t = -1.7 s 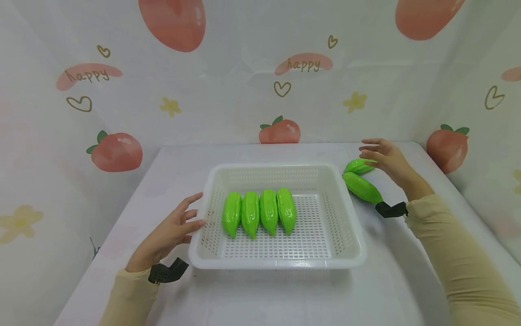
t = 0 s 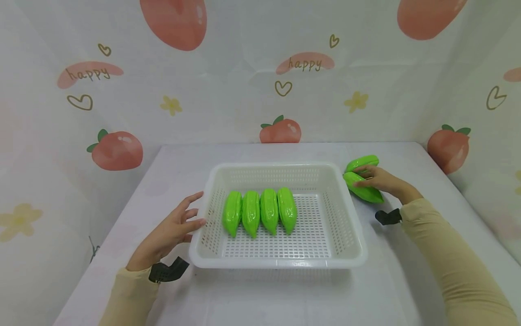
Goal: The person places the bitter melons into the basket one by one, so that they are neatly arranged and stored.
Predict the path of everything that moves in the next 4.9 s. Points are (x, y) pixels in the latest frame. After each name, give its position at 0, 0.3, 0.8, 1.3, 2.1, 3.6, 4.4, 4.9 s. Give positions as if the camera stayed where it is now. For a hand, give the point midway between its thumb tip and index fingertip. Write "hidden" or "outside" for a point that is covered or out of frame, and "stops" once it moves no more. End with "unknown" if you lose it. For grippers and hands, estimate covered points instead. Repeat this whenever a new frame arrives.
green bitter melon: (362, 187) (363, 187) (363, 184) (361, 173) (357, 152) (316, 180) (306, 190) (303, 190)
right hand: (353, 179) (352, 180) (353, 177) (353, 164) (358, 137) (318, 166) (306, 180) (300, 186)

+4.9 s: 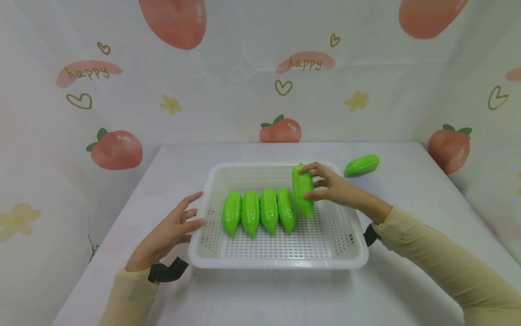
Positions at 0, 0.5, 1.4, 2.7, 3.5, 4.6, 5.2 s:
green bitter melon: (304, 190) (302, 193) (303, 200) (304, 204) stops
right hand: (300, 186) (296, 189) (294, 194) (297, 198) stops

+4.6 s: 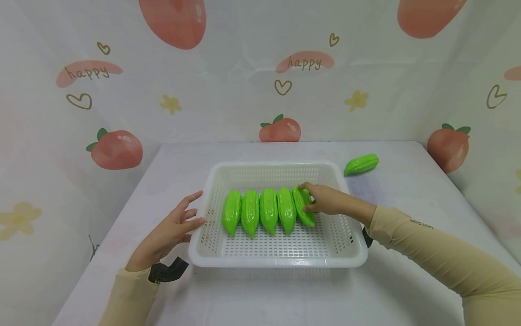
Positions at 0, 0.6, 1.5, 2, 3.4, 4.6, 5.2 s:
right hand: (299, 199) (299, 200) (299, 198) (299, 191) (317, 177) (355, 143) (369, 144)

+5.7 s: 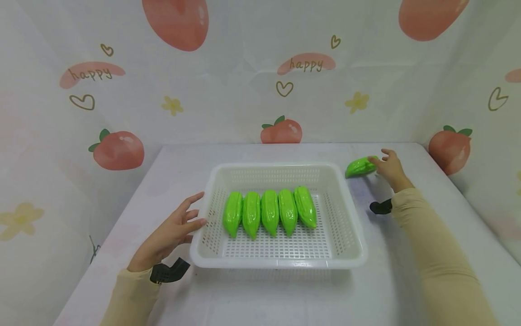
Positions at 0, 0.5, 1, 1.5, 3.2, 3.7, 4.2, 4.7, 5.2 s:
green bitter melon: (361, 167) (362, 166) (362, 165) (363, 165) (365, 162) (363, 155) (359, 152) (355, 151) (341, 163)

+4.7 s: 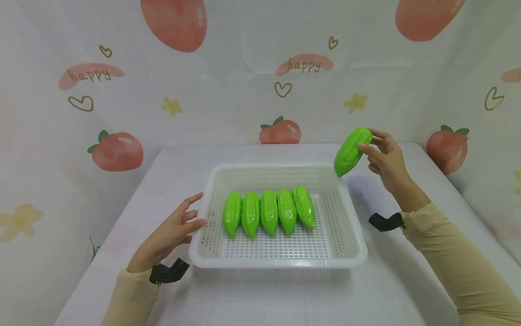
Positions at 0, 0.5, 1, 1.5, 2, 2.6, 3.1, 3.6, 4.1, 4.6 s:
green bitter melon: (353, 151) (339, 163) (330, 178) (328, 188) (326, 196) (323, 200) stops
right hand: (363, 139) (349, 150) (336, 165) (332, 175) (329, 183) (324, 189) (323, 188) (321, 189) stops

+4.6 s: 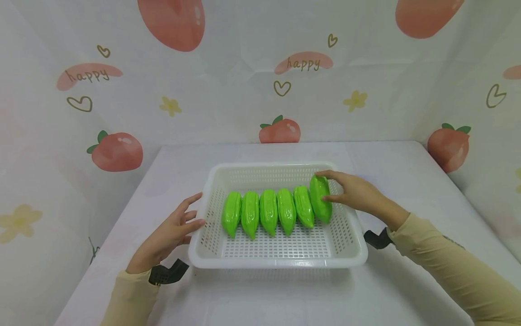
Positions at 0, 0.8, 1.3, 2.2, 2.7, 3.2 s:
left hand: (201, 209) (201, 209) (201, 209) (201, 209) (197, 210) (184, 205)
right hand: (319, 190) (320, 194) (320, 195) (324, 193) (333, 188) (338, 180)

